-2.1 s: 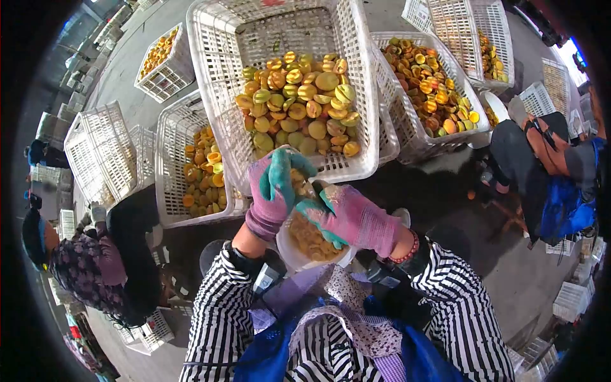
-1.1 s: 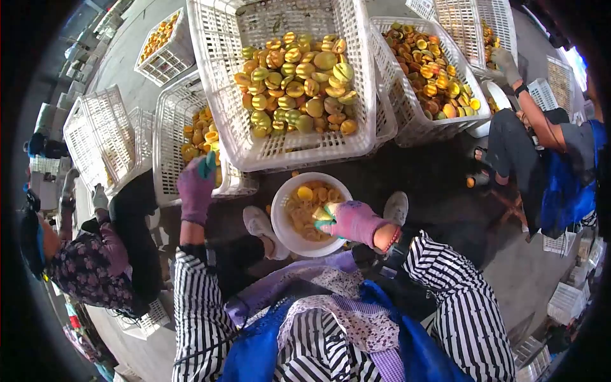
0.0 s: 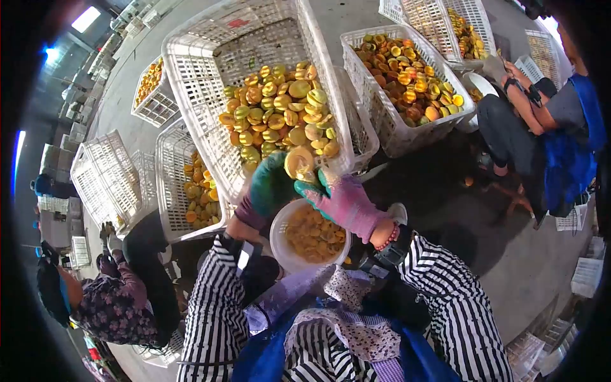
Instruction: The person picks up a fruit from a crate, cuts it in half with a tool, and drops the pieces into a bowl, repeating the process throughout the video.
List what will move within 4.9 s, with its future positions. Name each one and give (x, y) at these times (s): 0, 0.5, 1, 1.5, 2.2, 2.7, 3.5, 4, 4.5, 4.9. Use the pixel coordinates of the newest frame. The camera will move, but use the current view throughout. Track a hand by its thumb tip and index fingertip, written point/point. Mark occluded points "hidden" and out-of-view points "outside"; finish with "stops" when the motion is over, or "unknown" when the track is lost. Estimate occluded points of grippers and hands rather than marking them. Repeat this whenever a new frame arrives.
metal pitting tool with wrapped handle: (307, 176) (283, 174) (270, 183) (271, 186) (270, 197) (276, 208) (315, 244) (308, 207) (299, 176) (276, 181)
yellow-orange peach half: (299, 162) (270, 161) (257, 171) (252, 170) (253, 182) (266, 192) hidden hidden hidden hidden
greenish peach half: hidden hidden hidden hidden hidden hidden hidden hidden (274, 156) (261, 172)
left hand: (272, 150)/(294, 148) (247, 147)/(282, 147) (244, 161)/(264, 155) (228, 175)/(255, 146) (231, 178)/(256, 161) (248, 179)/(273, 176) (196, 195)/(198, 191) (275, 160)/(281, 155) (258, 148)/(275, 141) (243, 160)/(272, 155)
right hand: (302, 191)/(317, 180) (277, 191)/(299, 188) (263, 203)/(265, 194) (263, 206)/(268, 185) (267, 221)/(270, 210) (280, 226)/(268, 216) (315, 255)/(328, 245) (306, 224)/(313, 204) (298, 195)/(306, 190) (271, 200)/(283, 190)

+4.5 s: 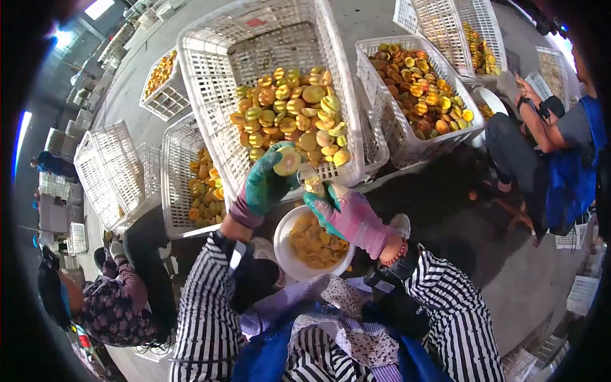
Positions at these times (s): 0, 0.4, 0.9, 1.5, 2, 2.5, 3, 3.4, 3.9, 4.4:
metal pitting tool with wrapped handle: (312, 183) (289, 186) (284, 191) (283, 178) (294, 185) (289, 189) (290, 198) (288, 204) (289, 213) (285, 216)
greenish peach half: (287, 160) (275, 176) (265, 177) (269, 167) (280, 173) (278, 177) (274, 183) (275, 188) (280, 198) (275, 203)
left hand: (272, 151)/(290, 145) (258, 163)/(287, 160) (252, 171)/(269, 165) (255, 165)/(261, 146) (259, 159)/(284, 154) (252, 160)/(287, 164) (252, 162)/(281, 170) (256, 167)/(281, 177) (275, 176)/(292, 196) (269, 174)/(283, 200)
right hand: (310, 202)/(318, 197) (283, 205)/(295, 196) (280, 211)/(280, 196) (288, 195)/(280, 198) (287, 204)/(294, 191) (281, 205)/(289, 191) (284, 218)/(297, 211) (283, 222)/(283, 217) (286, 233)/(281, 221) (289, 228)/(279, 230)

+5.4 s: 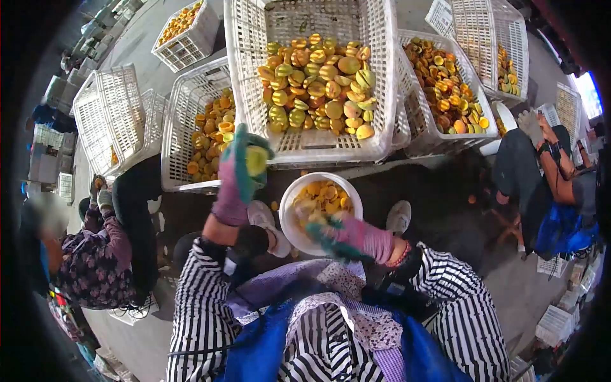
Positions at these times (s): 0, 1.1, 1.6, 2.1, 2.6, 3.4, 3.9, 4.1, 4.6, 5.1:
metal pitting tool with wrapped handle: (313, 218) (375, 147) (348, 136) (340, 134) (331, 154) (317, 194) (340, 216) (336, 202) (355, 155) (332, 139)
large yellow peach half: (334, 110) (340, 106) (337, 118) (334, 115) (332, 131) (335, 173) hidden hidden hidden hidden
orange peach half: hidden hidden hidden hidden hidden hidden hidden hidden (309, 108) (322, 119)
left hand: (239, 131)/(257, 138) (341, 113)/(341, 95) (315, 95)/(341, 95) (319, 107)/(337, 103) (325, 115)/(340, 121) (334, 150)/(344, 164) (236, 130)/(229, 122) (297, 109)/(283, 113) (308, 110)/(312, 108) (295, 103)/(327, 101)
right hand: (317, 231)/(310, 231) (372, 161)/(371, 161) (346, 151)/(355, 142) (333, 155)/(336, 149) (339, 166)/(320, 167) (334, 197)/(309, 197) (339, 229)/(354, 221) (335, 216)/(346, 200) (351, 172)/(357, 161) (323, 155)/(335, 150)

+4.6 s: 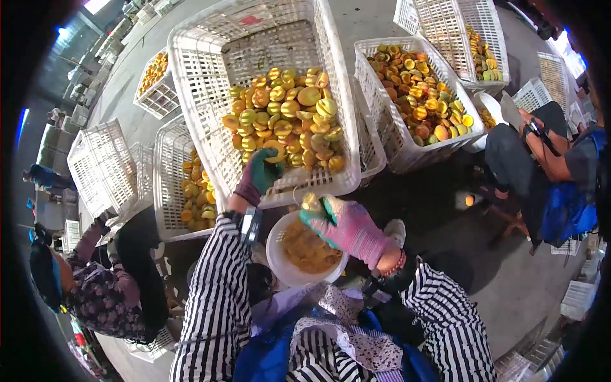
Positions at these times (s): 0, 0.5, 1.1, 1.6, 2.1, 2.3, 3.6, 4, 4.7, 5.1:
metal pitting tool with wrapped handle: (311, 202) (283, 192) (269, 210) (275, 249) (279, 274) (317, 255) (294, 207) (288, 207) (276, 233) (278, 259)
orange peach half: (274, 151) (263, 181) (250, 196) (273, 238) (281, 258) hidden hidden hidden hidden hidden
orange peach half: hidden hidden hidden hidden hidden hidden (278, 193) (271, 196) (266, 217) (282, 240)
left hand: (273, 154)/(277, 151) (234, 170)/(265, 161) (225, 176)/(257, 182) (269, 220)/(284, 226) (265, 245)/(279, 234) (216, 203)/(218, 202) (254, 176)/(284, 175) (241, 188)/(274, 178) (248, 208)/(275, 205) (268, 222)/(295, 230)
right hand: (307, 222)/(317, 207) (274, 212)/(291, 201) (272, 237)/(259, 221) (283, 263)/(270, 260) (293, 279)/(285, 299) (313, 268)/(318, 260) (290, 227)/(307, 213) (284, 228)/(290, 210) (280, 249)/(268, 248) (290, 268)/(277, 277)

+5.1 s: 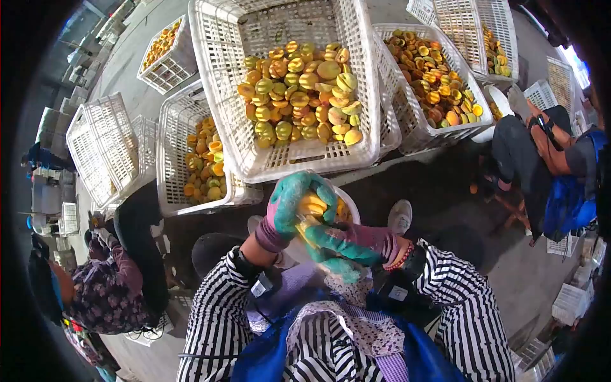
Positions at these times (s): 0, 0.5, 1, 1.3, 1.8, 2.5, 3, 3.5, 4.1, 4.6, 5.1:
metal pitting tool with wrapped handle: (305, 225) (325, 233) (335, 193) (337, 175) (320, 167) (303, 178) (303, 216) (319, 235) (339, 207) (333, 170) (316, 166)
yellow-orange peach half: hidden hidden hidden (293, 129) (304, 153) (294, 158) (301, 197) (254, 191) hidden hidden hidden
orange peach half: hidden hidden hidden hidden hidden hidden hidden hidden hidden (297, 134) (306, 147)
left hand: (298, 184)/(324, 195) (214, 152)/(205, 145) (288, 133)/(284, 121) (278, 115)/(299, 121) (271, 134)/(312, 131) (304, 160)/(295, 139) (280, 173)/(310, 190) (248, 183)/(253, 177) (272, 114)/(254, 109) (281, 114)/(307, 115) (287, 138)/(308, 135)
right hand: (320, 234)/(302, 245) (324, 247)/(334, 235) (335, 211)/(341, 195) (337, 194)/(346, 182) (315, 185)/(327, 174) (306, 194)/(290, 199) (314, 228)/(297, 236) (320, 241)/(328, 245) (332, 223)/(340, 211) (333, 191)/(338, 176) (313, 187)/(318, 174)

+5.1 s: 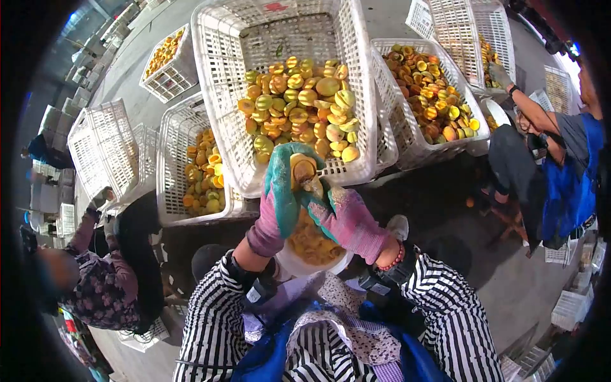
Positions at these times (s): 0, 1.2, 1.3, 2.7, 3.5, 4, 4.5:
metal pitting tool with wrapped handle: (312, 185) (329, 244) (329, 241) (309, 185) (306, 201) (302, 203) (290, 234)
yellow peach half: hidden hidden hidden (296, 170) (301, 180) (288, 180) (289, 215)
left hand: (284, 160)/(304, 155) (214, 171)/(207, 166) (211, 158)/(202, 152) (301, 171)/(301, 153) (295, 163)/(309, 168) (302, 172)/(301, 170) (265, 192)/(298, 208)
right hand: (308, 206)/(314, 193) (325, 258)/(338, 250) (327, 254)/(340, 246) (304, 208)/(302, 200) (301, 221)/(297, 203) (301, 215)/(288, 210) (300, 232)/(310, 264)

